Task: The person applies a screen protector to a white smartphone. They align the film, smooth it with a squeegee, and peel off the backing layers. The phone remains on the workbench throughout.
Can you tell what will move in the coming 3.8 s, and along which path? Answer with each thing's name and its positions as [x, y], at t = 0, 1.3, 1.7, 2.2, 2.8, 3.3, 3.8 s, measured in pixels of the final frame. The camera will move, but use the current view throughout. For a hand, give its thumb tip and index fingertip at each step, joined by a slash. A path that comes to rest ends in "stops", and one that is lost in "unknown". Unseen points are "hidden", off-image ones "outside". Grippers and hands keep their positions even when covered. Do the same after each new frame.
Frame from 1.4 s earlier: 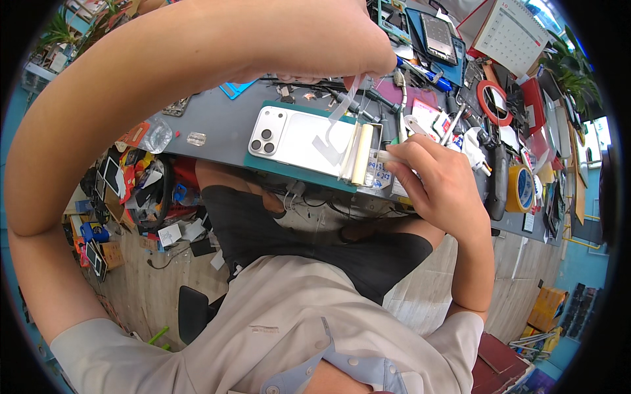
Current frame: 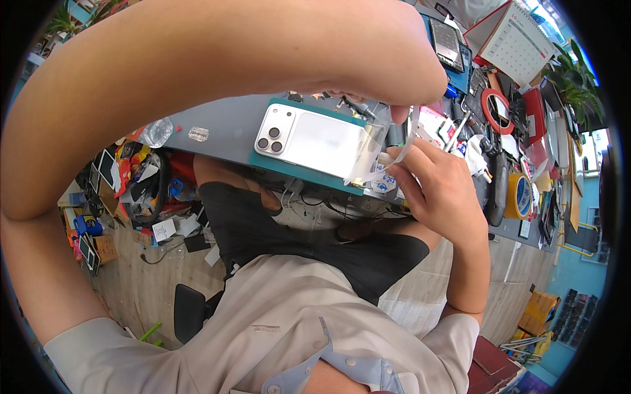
clear plastic film with pull strip: [371, 155] [357, 163] [351, 158] [355, 165] [348, 169] stops
small cream roller squeegee: [367, 155] [354, 156] [352, 155] [344, 165] [337, 167] stops
left hand: [378, 93]/[369, 82] [367, 116]/[359, 102] [363, 111]/[343, 115] [380, 100]/[364, 125] [345, 98]/[324, 116] [344, 105]/[324, 124] [363, 106]/[347, 129]
right hand: [391, 169]/[399, 161] [383, 171]/[393, 166] [380, 167]/[389, 162] [375, 165]/[385, 160] [373, 164]/[384, 162] [372, 163]/[382, 162] [369, 162]/[378, 161]

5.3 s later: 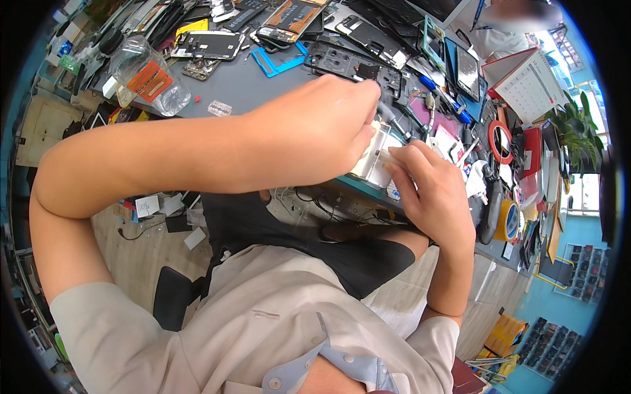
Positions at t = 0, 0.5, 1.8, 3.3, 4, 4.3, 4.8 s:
clear plastic film with pull strip: hidden [389, 158] [383, 156] [381, 154] [376, 151] [372, 149] [346, 128]
small cream roller squeegee: [369, 153] [364, 148] [368, 147] [363, 147] [361, 145] [358, 144] [354, 142]
left hand: [367, 129]/[360, 120] [351, 151]/[372, 142] [362, 160]/[336, 143] [350, 156]/[334, 149] [344, 151]/[328, 144] [340, 149]/[325, 142] [334, 144]/[320, 139]
right hand: [391, 167]/[398, 162] [393, 169]/[397, 161] [390, 169]/[398, 163] [389, 169]/[396, 162] [386, 166]/[391, 158] [385, 164]/[389, 157] [380, 160]/[387, 158]

